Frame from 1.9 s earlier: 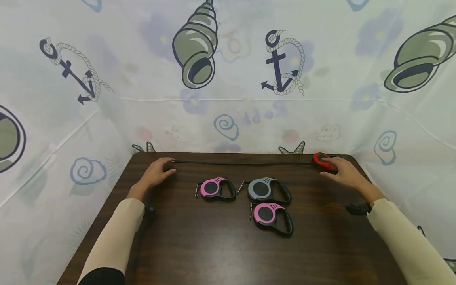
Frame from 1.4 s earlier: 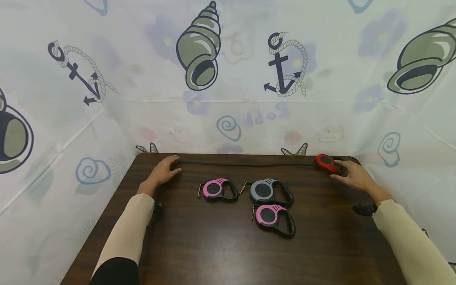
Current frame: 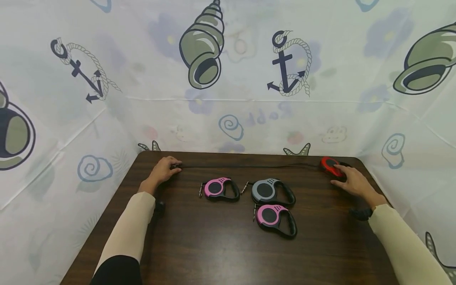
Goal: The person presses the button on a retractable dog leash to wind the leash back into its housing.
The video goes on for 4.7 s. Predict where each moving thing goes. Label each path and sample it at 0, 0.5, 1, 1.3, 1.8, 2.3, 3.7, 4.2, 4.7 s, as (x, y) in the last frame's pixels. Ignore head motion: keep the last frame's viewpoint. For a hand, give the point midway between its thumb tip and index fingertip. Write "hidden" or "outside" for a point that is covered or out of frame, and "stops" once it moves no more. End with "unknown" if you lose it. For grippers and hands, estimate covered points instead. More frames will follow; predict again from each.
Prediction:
red retractable dog leash: (333, 167) (334, 170) (336, 171) (336, 170) (340, 169) (342, 170) (352, 177) (352, 178) (349, 181)
left hand: (175, 166) (176, 170) (173, 170) (172, 170) (170, 170) (167, 175) (160, 170) stops
right hand: (326, 174) (328, 175) (330, 174) (331, 173) (332, 169) (335, 167) (350, 165) (351, 167) (348, 170)

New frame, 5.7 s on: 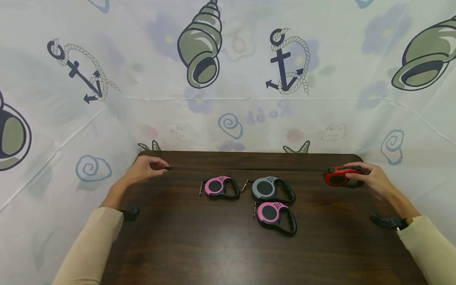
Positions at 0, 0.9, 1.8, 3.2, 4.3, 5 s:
red retractable dog leash: (343, 177) (332, 176) (319, 178) (302, 180) (285, 183) (273, 188)
left hand: (162, 170) (167, 171) (175, 173) (189, 175) (206, 179) (217, 186)
right hand: (337, 171) (327, 170) (315, 172) (299, 174) (283, 178) (271, 182)

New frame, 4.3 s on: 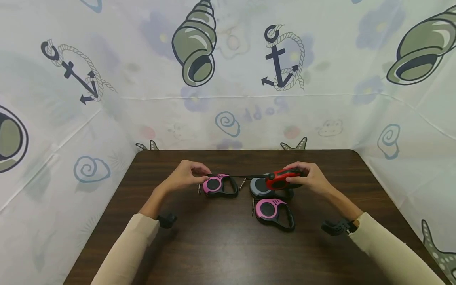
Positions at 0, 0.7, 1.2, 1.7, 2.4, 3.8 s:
red retractable dog leash: (283, 180) (271, 184) (262, 187) (257, 190) (248, 196) (223, 210)
left hand: (203, 177) (215, 184) (225, 187) (229, 192) (223, 195) (203, 205)
right hand: (280, 174) (268, 179) (259, 184) (252, 186) (242, 189) (221, 200)

